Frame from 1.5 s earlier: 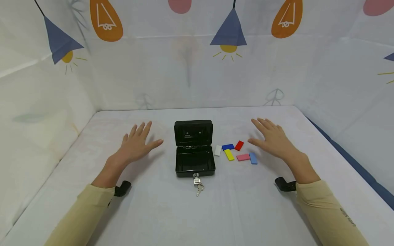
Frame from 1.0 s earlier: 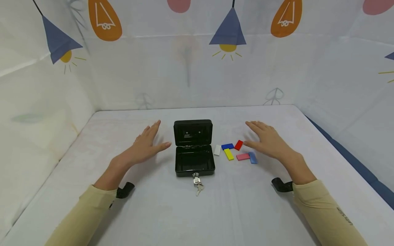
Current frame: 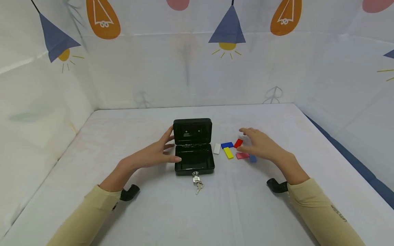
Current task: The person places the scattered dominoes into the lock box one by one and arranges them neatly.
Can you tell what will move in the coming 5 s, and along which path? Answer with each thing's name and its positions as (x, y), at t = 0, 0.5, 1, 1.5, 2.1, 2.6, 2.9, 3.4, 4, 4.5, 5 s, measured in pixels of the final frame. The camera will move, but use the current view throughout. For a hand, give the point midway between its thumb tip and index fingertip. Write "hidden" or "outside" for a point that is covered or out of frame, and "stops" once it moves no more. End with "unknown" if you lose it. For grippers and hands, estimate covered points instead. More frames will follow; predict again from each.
red domino: (238, 143) (238, 143) (238, 143) (238, 143) (236, 143) (233, 143) (231, 141) (223, 144) (211, 147) (202, 151) (196, 154)
right hand: (241, 141) (240, 145) (239, 146) (240, 147) (237, 147) (234, 145) (233, 144) (225, 147) (212, 149) (202, 153) (195, 156)

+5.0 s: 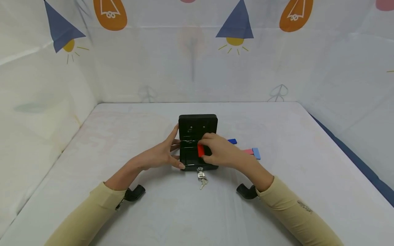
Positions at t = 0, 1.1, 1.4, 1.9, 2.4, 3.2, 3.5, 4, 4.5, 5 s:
red domino: (201, 150) (191, 155) (188, 155) (185, 154) stops
right hand: (200, 152) (190, 157) (187, 157) (185, 157) (183, 157) (187, 154) (192, 154) (202, 149) (216, 144) (229, 149)

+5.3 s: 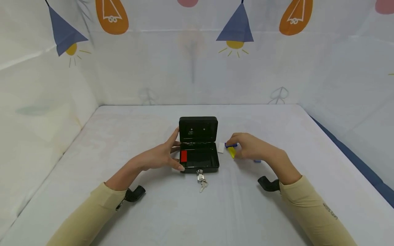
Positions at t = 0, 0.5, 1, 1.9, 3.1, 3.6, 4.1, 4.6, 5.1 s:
yellow domino: (232, 152) (231, 152) (231, 152) (231, 150) (225, 147) (221, 146) (214, 147) (206, 151) (202, 153)
right hand: (232, 152) (233, 153) (232, 154) (231, 153) (225, 149) (221, 148) (214, 150) (205, 154) (201, 156)

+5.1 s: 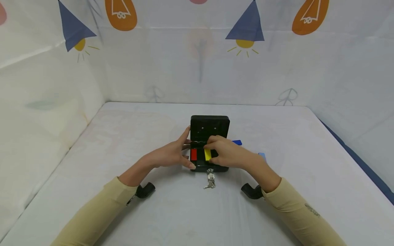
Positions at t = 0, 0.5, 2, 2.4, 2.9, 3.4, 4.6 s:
yellow domino: (207, 154) (204, 154) (200, 155) stops
right hand: (206, 156) (203, 157) (199, 158) (199, 158) (204, 155) (215, 146) (245, 151)

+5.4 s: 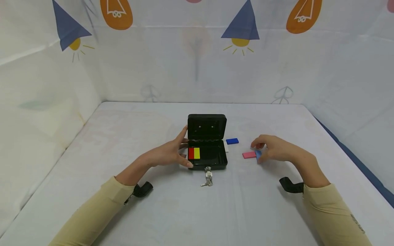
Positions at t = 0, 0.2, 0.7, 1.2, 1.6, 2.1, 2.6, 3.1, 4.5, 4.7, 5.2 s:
light blue domino: (259, 156) (259, 156) (258, 155) (257, 154) (254, 152) (247, 149) (242, 147) (234, 144) (217, 147) (215, 147) (210, 150)
right hand: (256, 156) (258, 158) (257, 157) (256, 156) (254, 153) (248, 149) (242, 148) (234, 146) (216, 148) (215, 148) (209, 151)

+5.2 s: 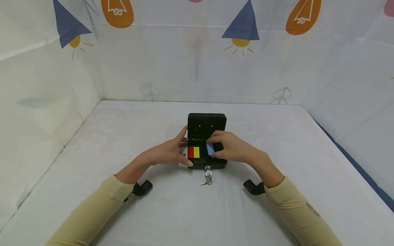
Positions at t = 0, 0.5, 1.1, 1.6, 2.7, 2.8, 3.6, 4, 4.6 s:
right hand: (209, 151) (206, 153) (203, 154) (202, 155) (202, 155) (202, 155) (210, 149) (218, 146) (225, 143)

